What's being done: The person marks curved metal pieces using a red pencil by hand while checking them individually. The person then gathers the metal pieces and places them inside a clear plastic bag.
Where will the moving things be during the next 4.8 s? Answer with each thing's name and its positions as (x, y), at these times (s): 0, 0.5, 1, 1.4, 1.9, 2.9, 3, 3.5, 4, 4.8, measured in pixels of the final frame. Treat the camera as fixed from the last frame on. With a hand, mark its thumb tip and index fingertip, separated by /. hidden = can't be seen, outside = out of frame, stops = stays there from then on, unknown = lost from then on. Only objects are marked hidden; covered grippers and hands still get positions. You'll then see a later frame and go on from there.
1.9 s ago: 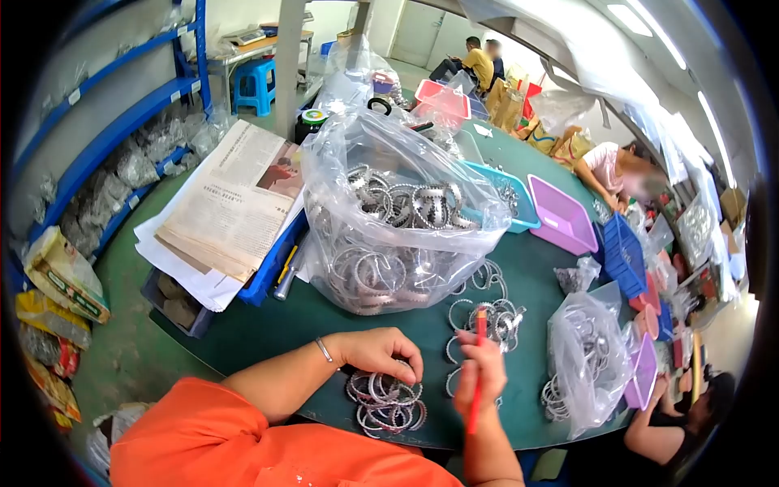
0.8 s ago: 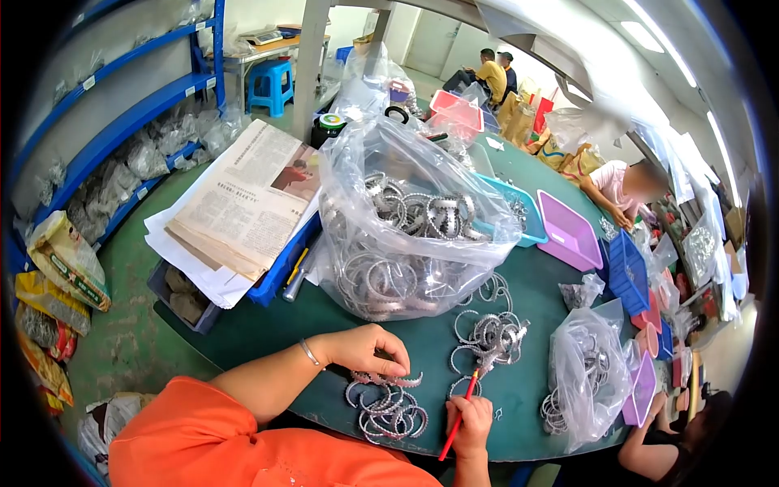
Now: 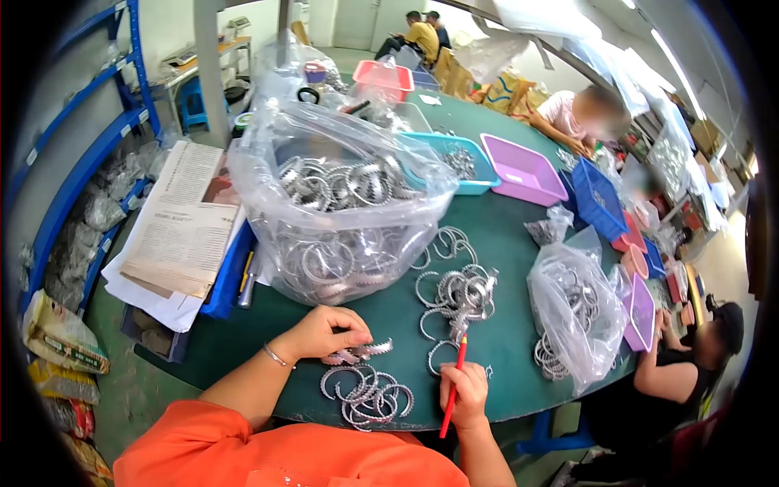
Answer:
red pencil: (454, 386) (470, 394) (499, 401) (499, 402) (505, 397) (460, 339) (460, 341) (458, 351) (454, 351) (462, 340)
bunch of curved metal pieces: (365, 387) (374, 387) (367, 379) (390, 393) (381, 394) (399, 401) (399, 404) (374, 400) stops
left hand: (362, 339)/(368, 340) (367, 327)/(368, 335) (367, 324)/(373, 323) (388, 351)/(390, 350) (375, 371)/(383, 358) (407, 388)/(415, 368) (405, 400)/(412, 380) (403, 391)/(402, 378) stops
right hand: (447, 374)/(447, 371) (464, 388)/(468, 381) (494, 398)/(502, 391) (490, 398)/(502, 387) (498, 383)/(504, 377) (450, 338)/(462, 330) (454, 339)/(463, 332) (451, 345)/(455, 338) (447, 348)/(452, 340) (448, 341)/(459, 328)

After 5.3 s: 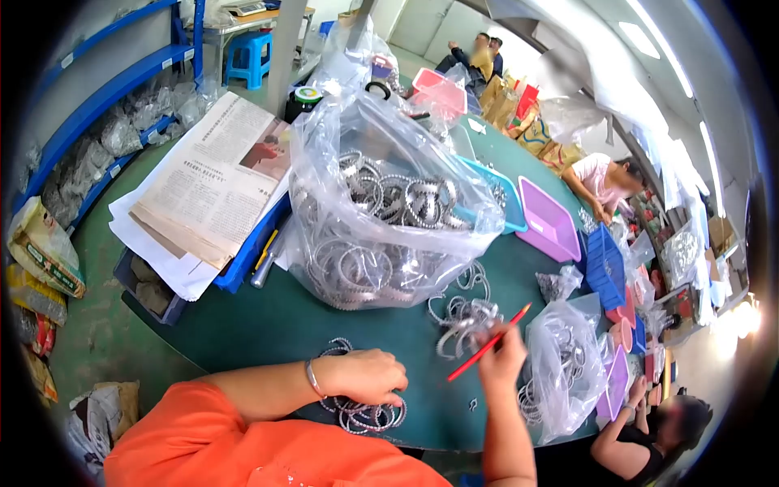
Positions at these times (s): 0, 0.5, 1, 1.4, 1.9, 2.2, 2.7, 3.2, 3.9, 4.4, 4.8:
red pencil: (489, 343) (505, 306) (509, 276) (552, 307) (652, 240) (693, 204) (677, 164) (693, 164) (731, 255) (711, 218) (715, 224)
bunch of curved metal pieces: (364, 405) (364, 407) (364, 406) (358, 386) stops
bunch of curved metal pieces: (470, 326) (468, 310) stops
left hand: (395, 403)/(396, 390) (398, 403)/(398, 388) (399, 406)/(398, 391) (402, 372)/(409, 363) (278, 358)/(280, 356) (278, 357)/(279, 355) (277, 353)/(279, 353) (277, 352)/(277, 349) (270, 351)/(272, 350) (265, 343)/(264, 332) (274, 345)/(264, 333)
right hand: (485, 337)/(493, 332) (507, 302)/(509, 291) (492, 261)/(498, 261) (531, 288)/(542, 286) (663, 226)/(670, 233) (705, 194)/(707, 195) (683, 163)/(678, 146) (693, 158)/(694, 159) (727, 256)/(727, 258) (711, 234)/(713, 223) (714, 228)/(713, 229)

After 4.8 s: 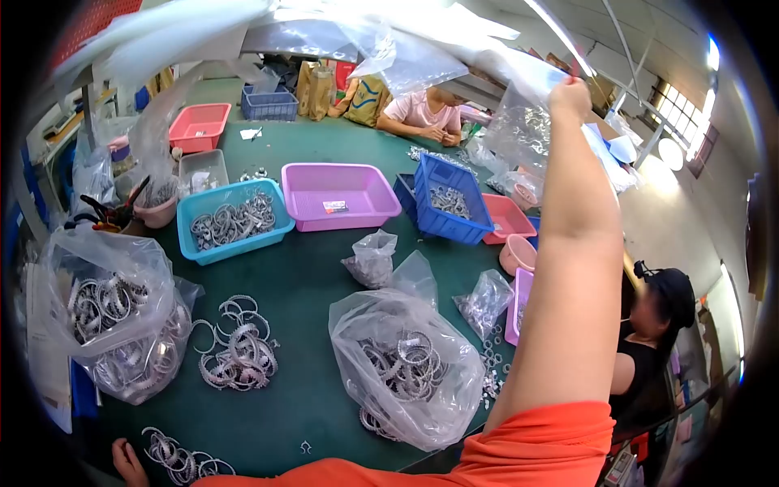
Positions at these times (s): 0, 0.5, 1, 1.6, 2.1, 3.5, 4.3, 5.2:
red pencil: (572, 75) (607, 86) (661, 53) (697, 125) (292, 483) (304, 398) stops
clear plastic bag: (536, 79) (533, 67) (560, 64) (492, 177) (119, 386) hidden hidden (105, 408)
right hand: (568, 77)/(568, 79) (611, 68)/(607, 68) (643, 24)/(646, 29) (685, 64)/(664, 81) (306, 384)/(305, 362) unknown

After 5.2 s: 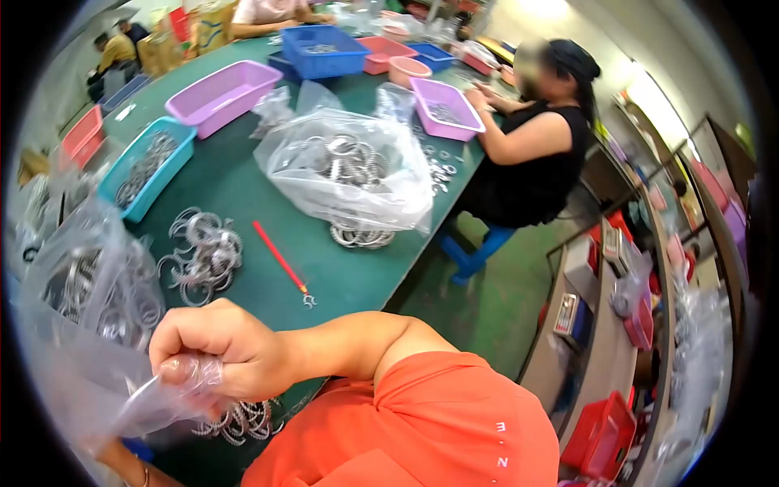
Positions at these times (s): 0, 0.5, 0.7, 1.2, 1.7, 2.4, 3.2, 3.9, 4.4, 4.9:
bunch of curved metal pieces: (241, 420) (241, 420) (241, 420) (241, 420) (241, 420) (228, 405) (213, 387) (217, 342) (226, 468) outside
clear plastic bag: (103, 371) (140, 298) (194, 351) (254, 294) (249, 408) outside outside (241, 474) (222, 476) outside
left hand: (74, 391)/(54, 382) (90, 390)/(80, 369) (125, 396)/(117, 370) (114, 318)/(103, 273) unknown
right hand: (170, 375)/(174, 379) (288, 279)/(249, 296) (302, 259)/(277, 290) (464, 247)/(446, 191) (403, 385)/(391, 370) (448, 482)/(389, 465) (255, 409)/(203, 416) (216, 372)/(168, 319) (280, 474)/outside outside/(242, 477)

